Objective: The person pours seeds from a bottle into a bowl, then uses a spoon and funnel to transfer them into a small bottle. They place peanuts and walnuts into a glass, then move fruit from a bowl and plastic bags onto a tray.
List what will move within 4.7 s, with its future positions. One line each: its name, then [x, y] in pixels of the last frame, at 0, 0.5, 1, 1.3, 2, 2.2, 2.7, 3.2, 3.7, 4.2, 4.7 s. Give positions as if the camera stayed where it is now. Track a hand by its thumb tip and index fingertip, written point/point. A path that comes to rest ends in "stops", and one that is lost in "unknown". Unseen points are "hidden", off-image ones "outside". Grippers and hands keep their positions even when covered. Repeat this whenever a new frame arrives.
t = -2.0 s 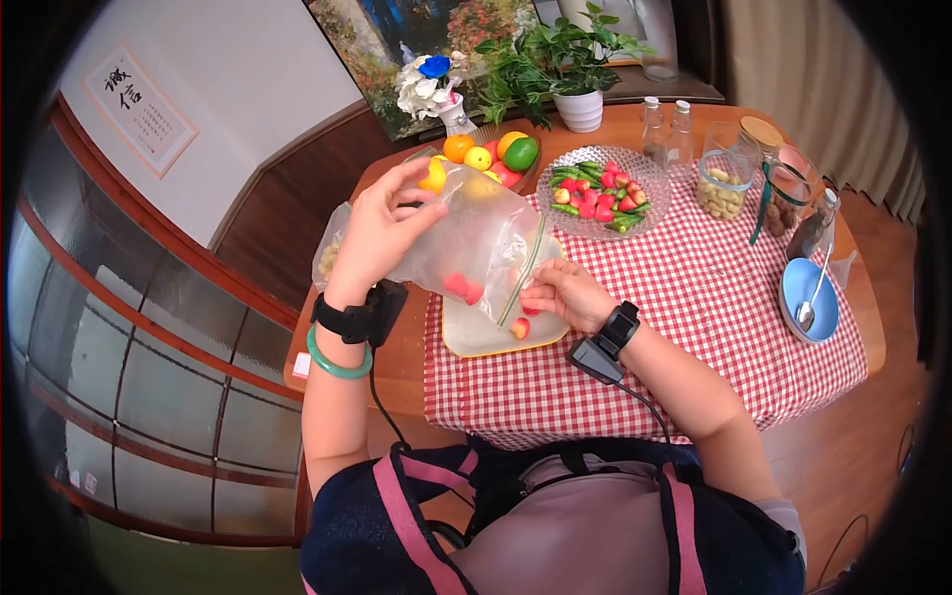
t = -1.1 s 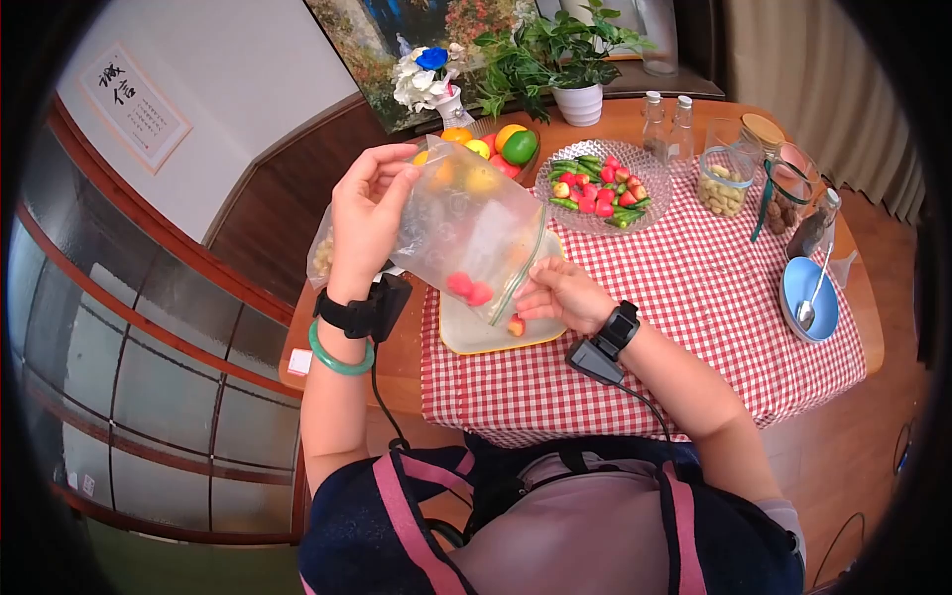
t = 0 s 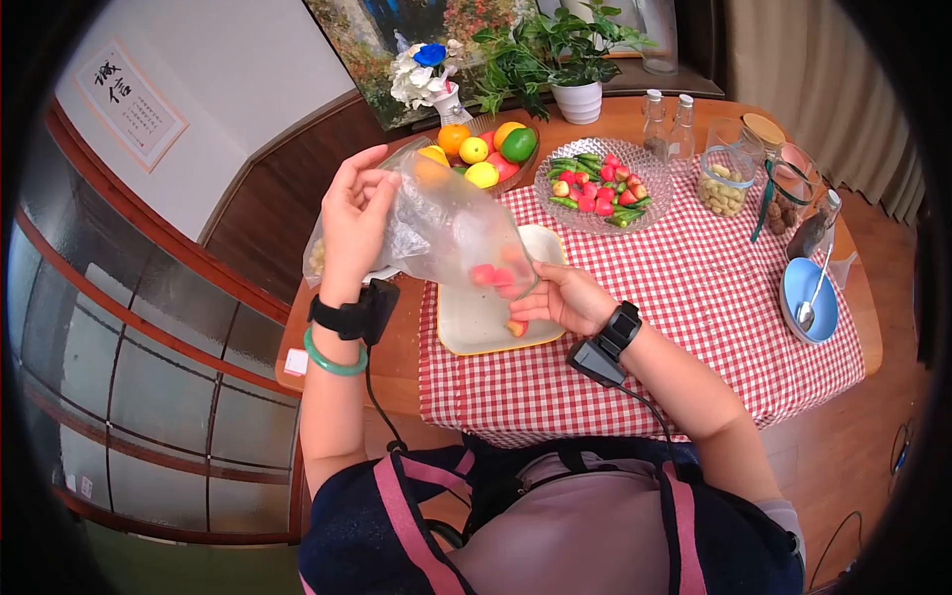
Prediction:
clear zip bag: [454, 231] [449, 233] [359, 279] [371, 299] [362, 299] [361, 297] [378, 261] [386, 256] stops
small red-yellow apple: [518, 326] [518, 326] [518, 326] [518, 326] [518, 326] [516, 323] [521, 293] [481, 271] [411, 242] hidden hidden
small red-yellow apple: hidden hidden [464, 273] [464, 273] [464, 273] [464, 273] [464, 273] [464, 273] [464, 273] [464, 273] [494, 294]
small red fruit: [501, 277] [512, 270] [522, 264] stops
left hand: [394, 180]/[383, 151] [383, 240]/[371, 200] [312, 306]/[307, 291] [319, 308]/[303, 291] [414, 300]/[394, 288] [395, 294]/[384, 295] [407, 247]/[404, 248] [404, 249]/[401, 251] [401, 246]/[398, 248] [394, 242]/[391, 247] [391, 242]/[389, 247]
right hand: [537, 260]/[512, 269] [539, 254]/[513, 267] [549, 240]/[532, 258] [575, 238]/[564, 251] [540, 303]/[538, 289] [521, 322]/[526, 308] [529, 298]/[540, 293] [506, 285]/[512, 270] [425, 249]/[434, 234] [470, 278]/[456, 266] [489, 294]/[491, 288]

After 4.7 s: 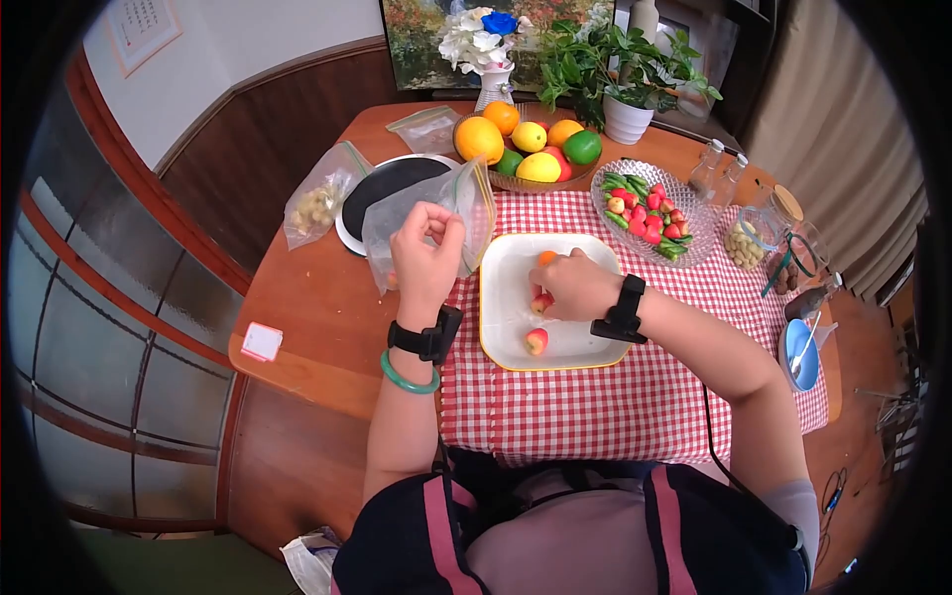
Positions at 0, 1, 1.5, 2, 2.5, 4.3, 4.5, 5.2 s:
small red-yellow apple: [540, 302] [498, 204] hidden hidden hidden hidden hidden hidden
small red fruit: [561, 273] [561, 273] [561, 273] [567, 294] [581, 292] hidden hidden hidden
small orange fruit: [547, 259] [547, 259] [547, 259] [547, 259] [547, 259] [582, 291] [582, 294] [553, 231]
right hand: [546, 304]/[547, 296] [508, 216]/[508, 200] [563, 272]/[555, 254] [575, 290]/[573, 278] [579, 283]/[582, 268] [600, 292]/[592, 279] [597, 303]/[593, 287] [561, 245]/[563, 230]

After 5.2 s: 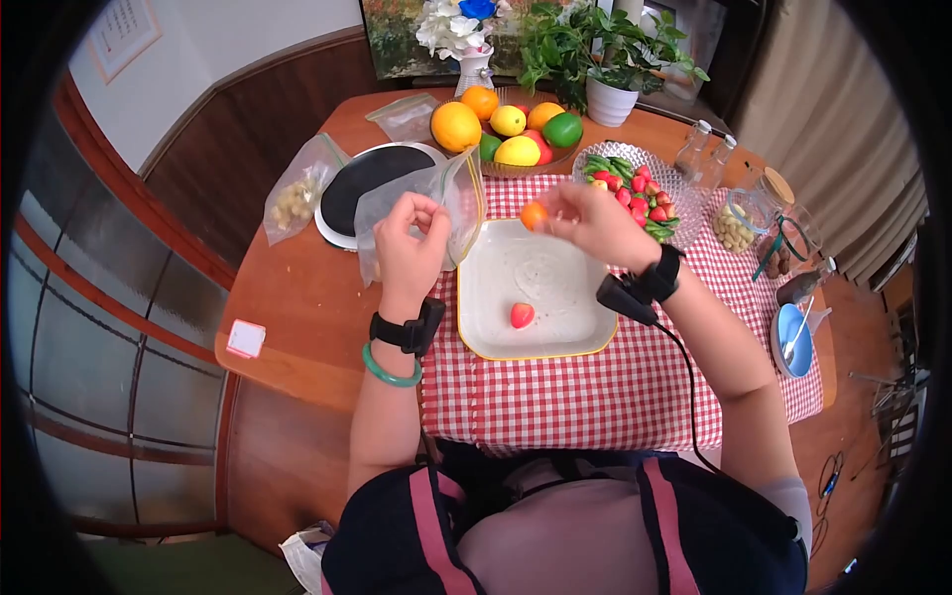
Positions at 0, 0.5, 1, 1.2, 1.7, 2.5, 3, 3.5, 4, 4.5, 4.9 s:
clear zip bag: [418, 211] [415, 211] [419, 211] [421, 210] [418, 211] [413, 212] [414, 207] [368, 211] [319, 248] [357, 287] [357, 287]
bunch of green grapes: [293, 201] [293, 201] [293, 201] [293, 201] [293, 201] [293, 201] [293, 201] [293, 201] [293, 201] [304, 185] [316, 170]
small red-yellow apple: [521, 315] [521, 315] [521, 315] [506, 291] [546, 281] [514, 222] hidden hidden hidden hidden hidden
small orange fruit: [533, 216] hidden hidden hidden hidden hidden hidden [374, 214] [345, 253] [322, 287] [322, 287]
left hand: [443, 213]/[436, 217] [438, 212]/[431, 216] [443, 214]/[436, 218] [442, 215]/[435, 219] [441, 214]/[434, 218] [439, 215]/[433, 219] [439, 212]/[432, 216] [331, 218]/[330, 219] [301, 260]/[296, 262] [349, 170]/[326, 169] [316, 170]/[312, 173]
right hand: [538, 231]/[541, 214] [511, 265]/[502, 244] [544, 298]/[529, 273] [526, 306]/[505, 285] [560, 274]/[561, 268] [541, 235]/[540, 221] [493, 214]/[486, 195] [598, 225]/[583, 220] [617, 233]/[602, 233] stops

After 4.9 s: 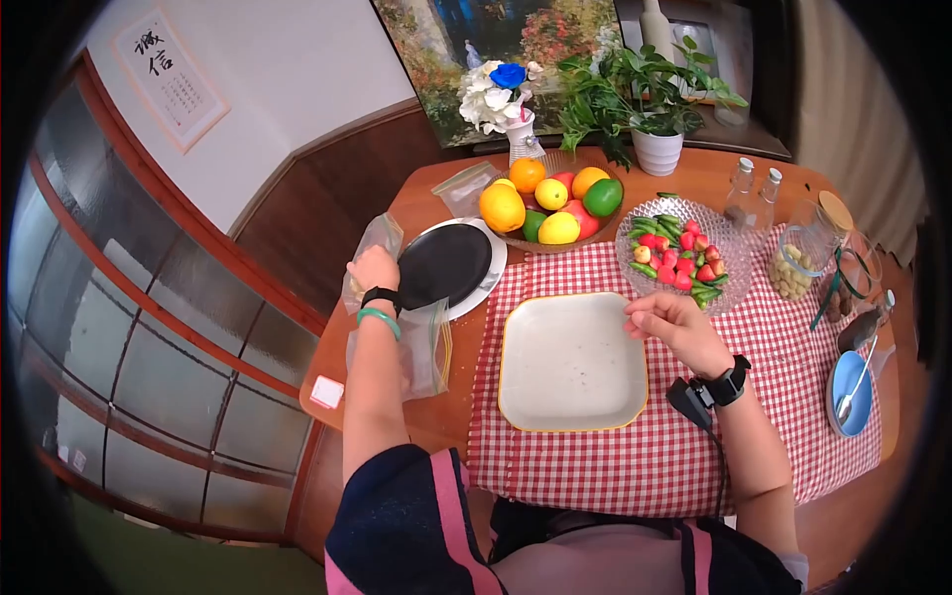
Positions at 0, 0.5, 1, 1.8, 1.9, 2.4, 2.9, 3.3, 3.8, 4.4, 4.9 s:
clear zip bag with white label: [375, 256] [375, 213] [591, 211] [606, 311] [608, 311] [622, 307] [635, 302] [632, 305] [633, 307] [635, 309] [637, 301]
bunch of green grapes: [374, 262] [383, 247] [641, 283] [633, 305] [631, 303] [644, 303] [646, 318] [635, 325] [638, 325] [640, 324] [650, 325]
left hand: [383, 252]/[380, 254] [328, 192]/[333, 197] [493, 212]/[510, 210] [541, 328]/[531, 314] [545, 335]/[534, 325] [562, 325]/[574, 309] [608, 348]/[611, 338] [640, 359]/[635, 321] [644, 385]/[647, 340] [653, 394]/[652, 370] [627, 348]/[619, 320]
right hand: [638, 314]/[627, 314] [630, 326]/[617, 323] [650, 322]/[632, 283] [670, 297]/[656, 304] [669, 295]/[653, 303] [689, 277]/[677, 291] [695, 277]/[675, 291] [683, 286]/[655, 292] [688, 281]/[661, 288] [692, 280]/[665, 283] [697, 275]/[670, 282]

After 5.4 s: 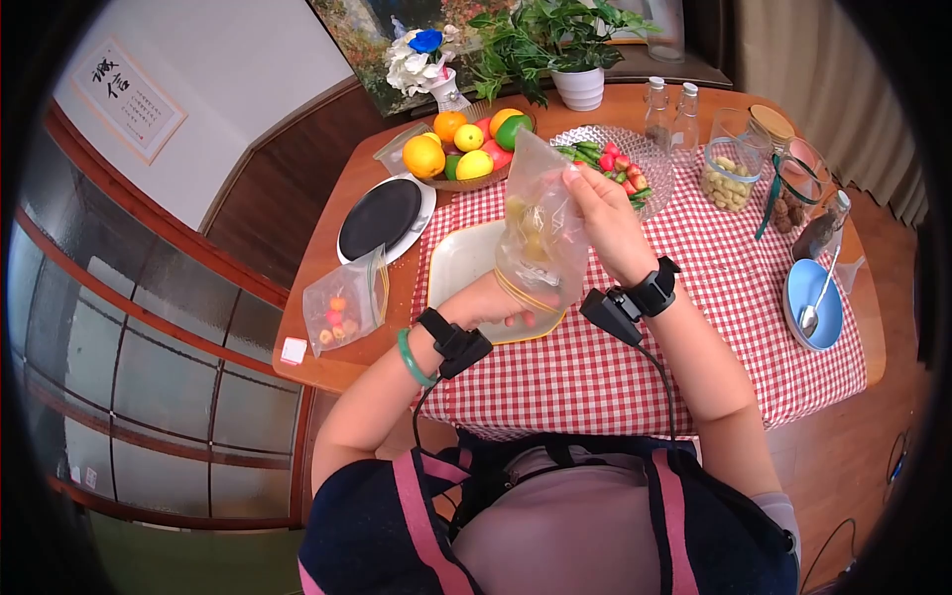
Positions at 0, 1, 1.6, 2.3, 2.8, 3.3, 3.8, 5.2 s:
clear zip bag with white label: [541, 223] [545, 220] [550, 218] [552, 212] [542, 227] [573, 205] [551, 172] [299, 220]
bunch of green grapes: [525, 231] [546, 240] [537, 255] [544, 248] [517, 266] [502, 275] [507, 282] [507, 282]
left hand: [556, 294]/[554, 281] [540, 276]/[537, 238] [529, 291]/[516, 261] [555, 280]/[546, 245] [472, 292]/[463, 293] [452, 284]/[445, 279] [476, 213]/[487, 216] [312, 221]/[313, 227]
right hand: [567, 175]/[546, 184] [575, 172]/[558, 182] [582, 166]/[561, 175] [585, 160]/[558, 168] [583, 163]/[571, 182] [619, 138]/[596, 150] [633, 132]/[601, 127] [535, 283]/[535, 264]

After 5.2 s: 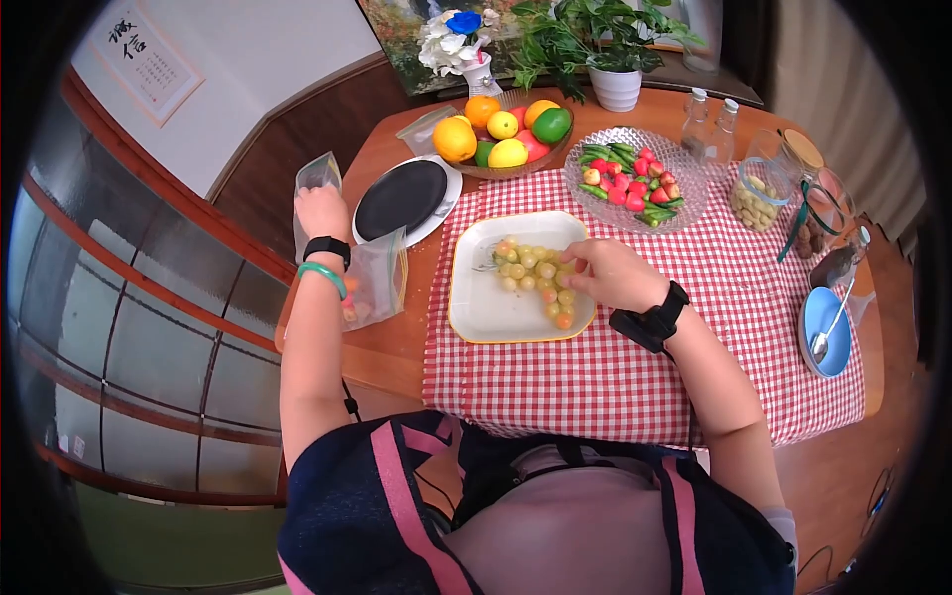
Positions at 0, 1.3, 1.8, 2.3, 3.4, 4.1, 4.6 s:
clear zip bag with white label: [317, 193] [358, 222] [358, 222] [358, 222] [348, 220] [341, 220] [337, 183]
bunch of green grapes: [537, 277] [517, 268] [527, 259] [528, 278] [520, 280] [521, 281] [512, 272]
left hand: [332, 195]/[332, 203] [487, 224]/[478, 235] [497, 199]/[500, 218] [554, 235]/[552, 250] [395, 217]/[375, 196] [364, 204]/[366, 207] [324, 174]/[321, 177]
right hand: [570, 284]/[569, 263] [560, 294]/[563, 264] [558, 281]/[559, 252] [569, 265]/[565, 237] [567, 264]/[566, 254] [572, 260]/[582, 261] [533, 229]/[550, 229]

